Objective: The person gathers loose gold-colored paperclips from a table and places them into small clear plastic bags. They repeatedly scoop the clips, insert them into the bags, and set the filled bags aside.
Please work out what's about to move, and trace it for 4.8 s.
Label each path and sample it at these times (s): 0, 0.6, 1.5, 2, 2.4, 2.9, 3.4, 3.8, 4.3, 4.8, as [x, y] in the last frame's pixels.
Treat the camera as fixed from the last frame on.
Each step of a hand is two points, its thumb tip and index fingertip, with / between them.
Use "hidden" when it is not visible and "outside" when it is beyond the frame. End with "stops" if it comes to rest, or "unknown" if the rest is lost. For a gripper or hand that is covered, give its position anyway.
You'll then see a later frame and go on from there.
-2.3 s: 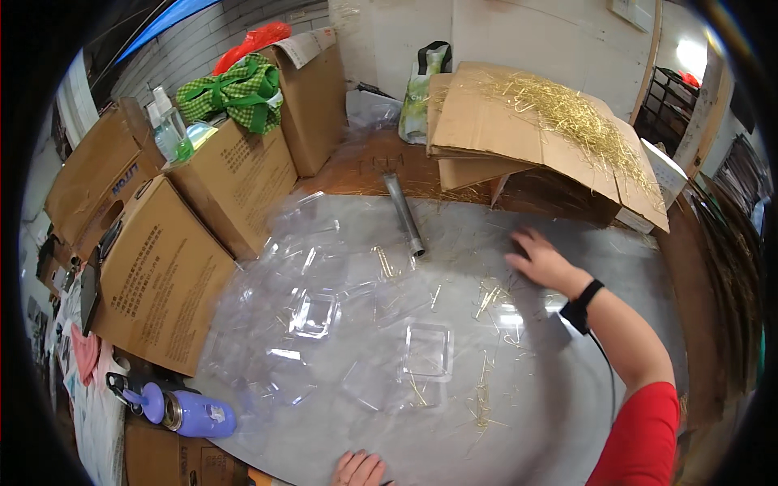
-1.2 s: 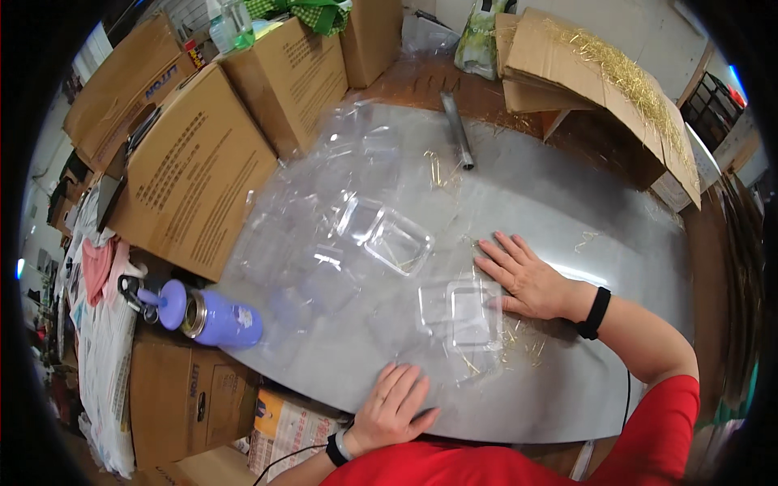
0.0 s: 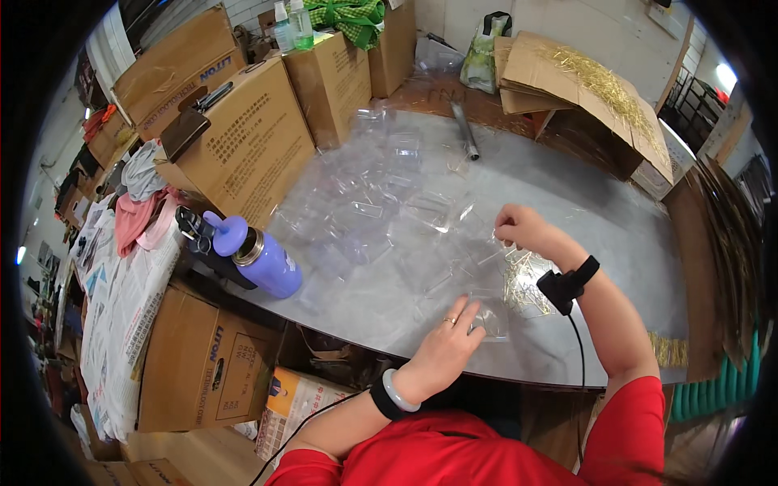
pile of gold paperclips: [523, 286] [527, 292] [534, 303] [534, 303] [534, 303] [539, 311] [541, 313] [534, 319] [523, 327] [529, 325]
clear plastic tray: [484, 321] [462, 281] [440, 291] [427, 296] stops
left hand: [464, 343]/[473, 335] [431, 313]/[438, 306] [423, 349]/[428, 342] [441, 344]/[447, 319] [470, 366]/[471, 329] [477, 354]/[481, 328] [488, 343]/[497, 315] [499, 349]/[500, 319] [487, 349]/[486, 294] [486, 354]/[486, 303]
right hand: [497, 232]/[497, 231] [488, 285]/[484, 247] [466, 242]/[472, 212] [564, 238]/[568, 214] [527, 241]/[535, 216] [552, 332]/[555, 300] [532, 355]/[531, 335] [509, 356]/[532, 324] [525, 353]/[537, 328] [518, 349]/[534, 322]

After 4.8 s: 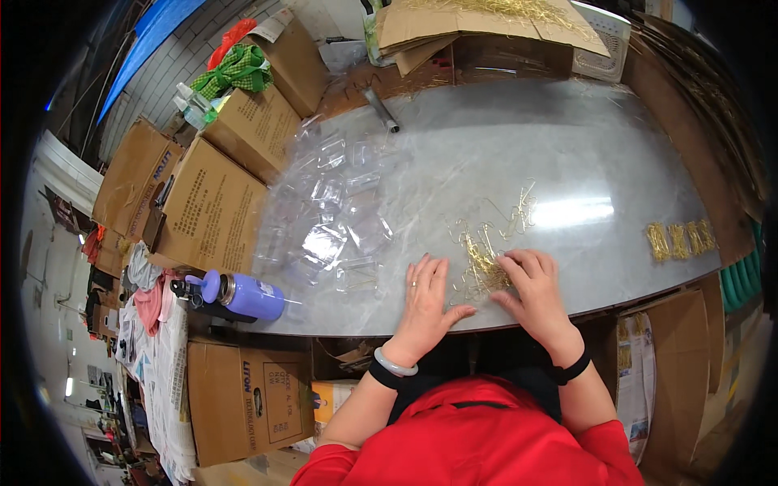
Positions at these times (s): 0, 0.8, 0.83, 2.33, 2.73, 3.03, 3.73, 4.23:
pile of gold paperclips: [483, 267] [482, 289] [482, 287] [463, 300] [476, 293] [477, 291] [480, 294] [463, 299]
left hand: [470, 309]/[447, 259] [465, 303]/[473, 255] [465, 302]/[473, 254] [482, 309]/[455, 269] [496, 312]/[464, 254] [486, 309]/[476, 265] [488, 315]/[480, 270] [488, 334]/[458, 258]
right hand: [497, 294]/[500, 261] [494, 310]/[498, 252] [493, 310]/[495, 250] [482, 273]/[466, 262] [526, 305]/[512, 274] [497, 296]/[492, 265] [506, 289]/[492, 268] [478, 319]/[466, 274]

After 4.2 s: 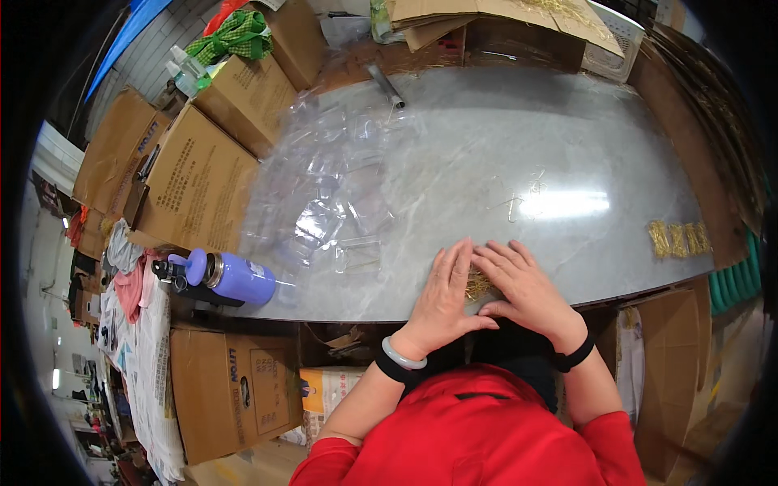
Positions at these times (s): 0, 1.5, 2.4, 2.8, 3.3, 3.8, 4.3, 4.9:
pile of gold paperclips: [478, 284] [473, 283] [490, 279] [512, 278] [503, 279] [499, 279] [501, 281] [493, 289]
left hand: [493, 321]/[469, 241] [455, 293]/[460, 263] [487, 304]/[477, 253] [500, 299]/[502, 258] [494, 295]/[495, 257] [492, 299]/[492, 269] [491, 298]/[492, 259] [484, 300]/[481, 248]
right hand: [483, 306]/[475, 259] [484, 299]/[483, 264] [502, 291]/[500, 256] [526, 292]/[533, 246] [522, 288]/[514, 234] [517, 274]/[514, 260] [520, 267]/[517, 262] [501, 302]/[488, 264]

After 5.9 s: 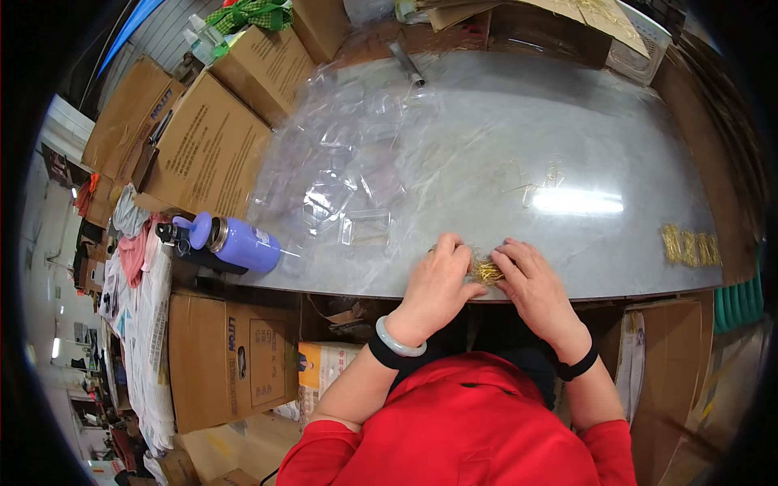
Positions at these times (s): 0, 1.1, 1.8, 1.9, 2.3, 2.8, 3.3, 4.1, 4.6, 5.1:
pile of gold paperclips: [485, 270] [499, 264] [496, 266] [499, 266] [498, 266] [465, 288] [455, 317] [472, 276] [486, 277] [481, 275]
clear plastic tray: [366, 228] [366, 228] [366, 228] [366, 228] [393, 271] [463, 321] [453, 315] [468, 277] [483, 277] [480, 274]
left hand: [477, 291]/[466, 258] [497, 279]/[494, 245] [326, 248]/[318, 245] [336, 240]/[325, 244] [380, 286]/[375, 290] [446, 330]/[441, 332] [445, 328]/[441, 328] [472, 301]/[457, 255] [475, 293]/[474, 259] [473, 290]/[476, 263]
right hand: [503, 284]/[497, 253] [516, 275]/[504, 246] [519, 275]/[507, 252] [520, 274]/[510, 252] [519, 274]/[511, 249] [489, 299]/[471, 271] [481, 326]/[460, 307] [485, 282]/[470, 250] [520, 277]/[513, 254] [502, 284]/[496, 266]

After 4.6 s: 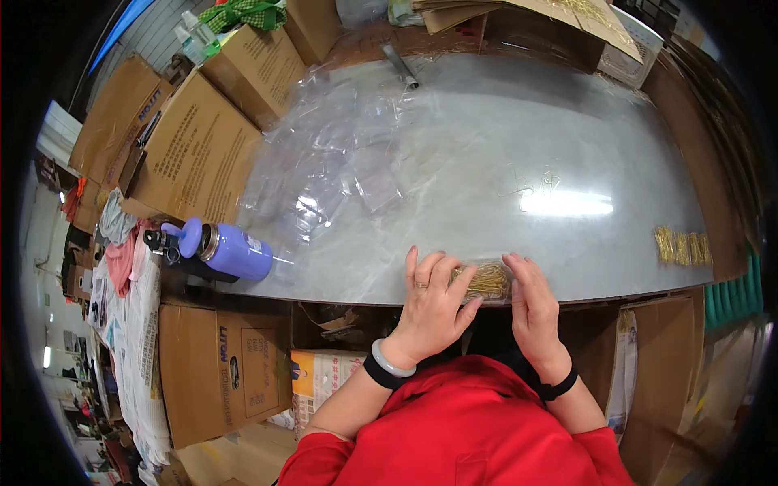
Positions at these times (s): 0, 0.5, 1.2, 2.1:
pile of gold paperclips: [484, 282] [478, 280] [444, 253] [420, 238]
clear plastic tray: [481, 282] [477, 279] [440, 252] [420, 239]
small bunch of gold paperclips: [537, 183] [537, 183] [501, 191] [507, 271]
left hand: [472, 298]/[472, 264] [470, 295]/[473, 268] [437, 272]/[431, 235] [480, 289]/[485, 255]
right hand: [517, 281]/[511, 259] [500, 288]/[494, 270] [493, 224]/[497, 182] [531, 292]/[535, 268]

